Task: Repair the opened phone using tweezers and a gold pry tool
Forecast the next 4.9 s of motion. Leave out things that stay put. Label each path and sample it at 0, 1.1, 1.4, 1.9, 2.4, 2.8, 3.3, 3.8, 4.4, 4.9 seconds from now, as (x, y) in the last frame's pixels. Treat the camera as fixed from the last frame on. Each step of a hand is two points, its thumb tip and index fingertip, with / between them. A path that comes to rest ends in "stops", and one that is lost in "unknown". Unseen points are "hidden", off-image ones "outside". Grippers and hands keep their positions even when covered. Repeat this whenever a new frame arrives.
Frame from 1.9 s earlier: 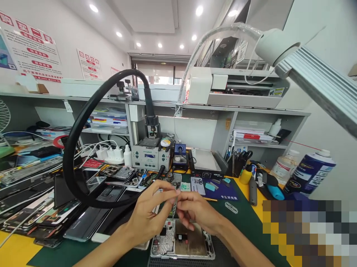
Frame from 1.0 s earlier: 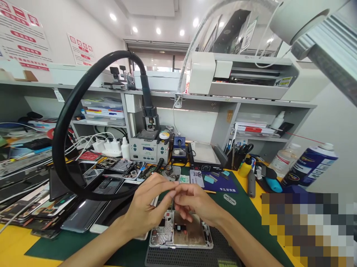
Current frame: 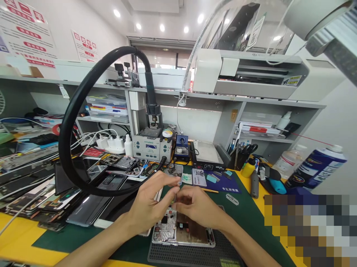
left hand: (174, 189)/(182, 182) (176, 190)/(182, 185) (176, 191)/(182, 188) (180, 189)/(178, 193) (181, 191)/(177, 195) (177, 193)/(173, 197) (176, 195)/(177, 200) (177, 193)/(180, 197) stops
right hand: (173, 206)/(179, 211) (174, 204)/(175, 213) (174, 202)/(178, 212) (173, 201)/(178, 209) (173, 201)/(180, 211) (173, 201)/(176, 210) (176, 200)/(180, 209) (175, 202)/(179, 209) (175, 198)/(179, 210) (176, 199)/(177, 211)

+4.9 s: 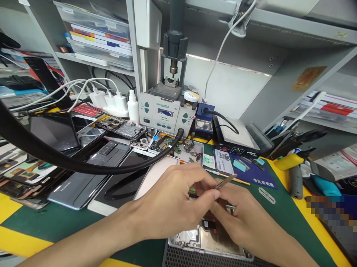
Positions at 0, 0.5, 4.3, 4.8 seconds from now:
left hand: (215, 193)/(219, 200) (217, 195)/(228, 201) (194, 222)/(182, 209) (185, 216)/(179, 206)

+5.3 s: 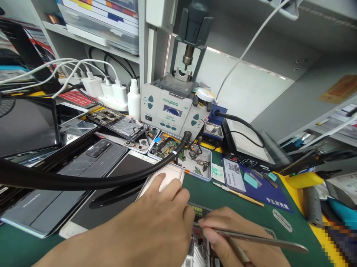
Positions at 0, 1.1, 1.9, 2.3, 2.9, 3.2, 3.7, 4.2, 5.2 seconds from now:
metal tweezers: hidden (224, 222) (236, 233) (234, 233) (232, 227) (232, 227) (233, 227) (232, 228) (230, 228)
left hand: (187, 225)/(183, 221) outside/(180, 230) outside/(180, 231) outside/(182, 228) outside/(183, 233) outside/(184, 226) outside/(185, 227) outside/(181, 234) outside/(182, 231)

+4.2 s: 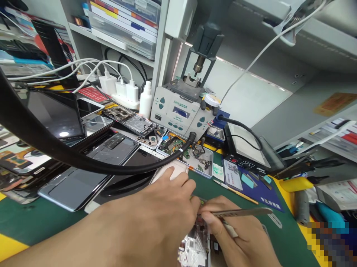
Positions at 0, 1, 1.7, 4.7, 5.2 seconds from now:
metal tweezers: (231, 214) (229, 214) (227, 210) (222, 249) (219, 247)
left hand: (186, 263)/(186, 220) (188, 253)/(186, 219) (191, 263)/(185, 220) (188, 263)/(186, 222) outside/(184, 227)
right hand: (209, 213)/(200, 223) (210, 212)/(200, 223) (205, 212)/(200, 209) (201, 244)/(193, 249) (206, 251)/outside

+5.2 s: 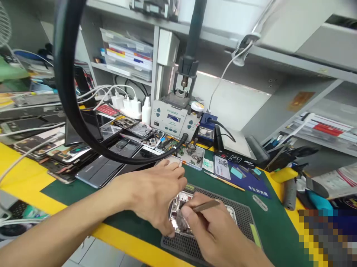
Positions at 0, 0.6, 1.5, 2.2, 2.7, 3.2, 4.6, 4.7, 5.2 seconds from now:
metal tweezers: (198, 208) (199, 202) (210, 212) (209, 204) (209, 200) (235, 202) outside stops
left hand: (170, 236)/(175, 199) (170, 242)/(181, 201) (230, 211)/(219, 225) (232, 215)/(207, 206) (229, 211)/(206, 205) (206, 207)/(209, 194) (176, 229)/(191, 204) stops
right hand: (188, 210)/(192, 226) (188, 210)/(195, 225) (188, 219)/(202, 231) (196, 226)/(195, 229) (194, 220)/(202, 230) (208, 222)/(212, 218) (212, 249)/(212, 253) (212, 249)/(211, 253) (209, 247)/(206, 250)

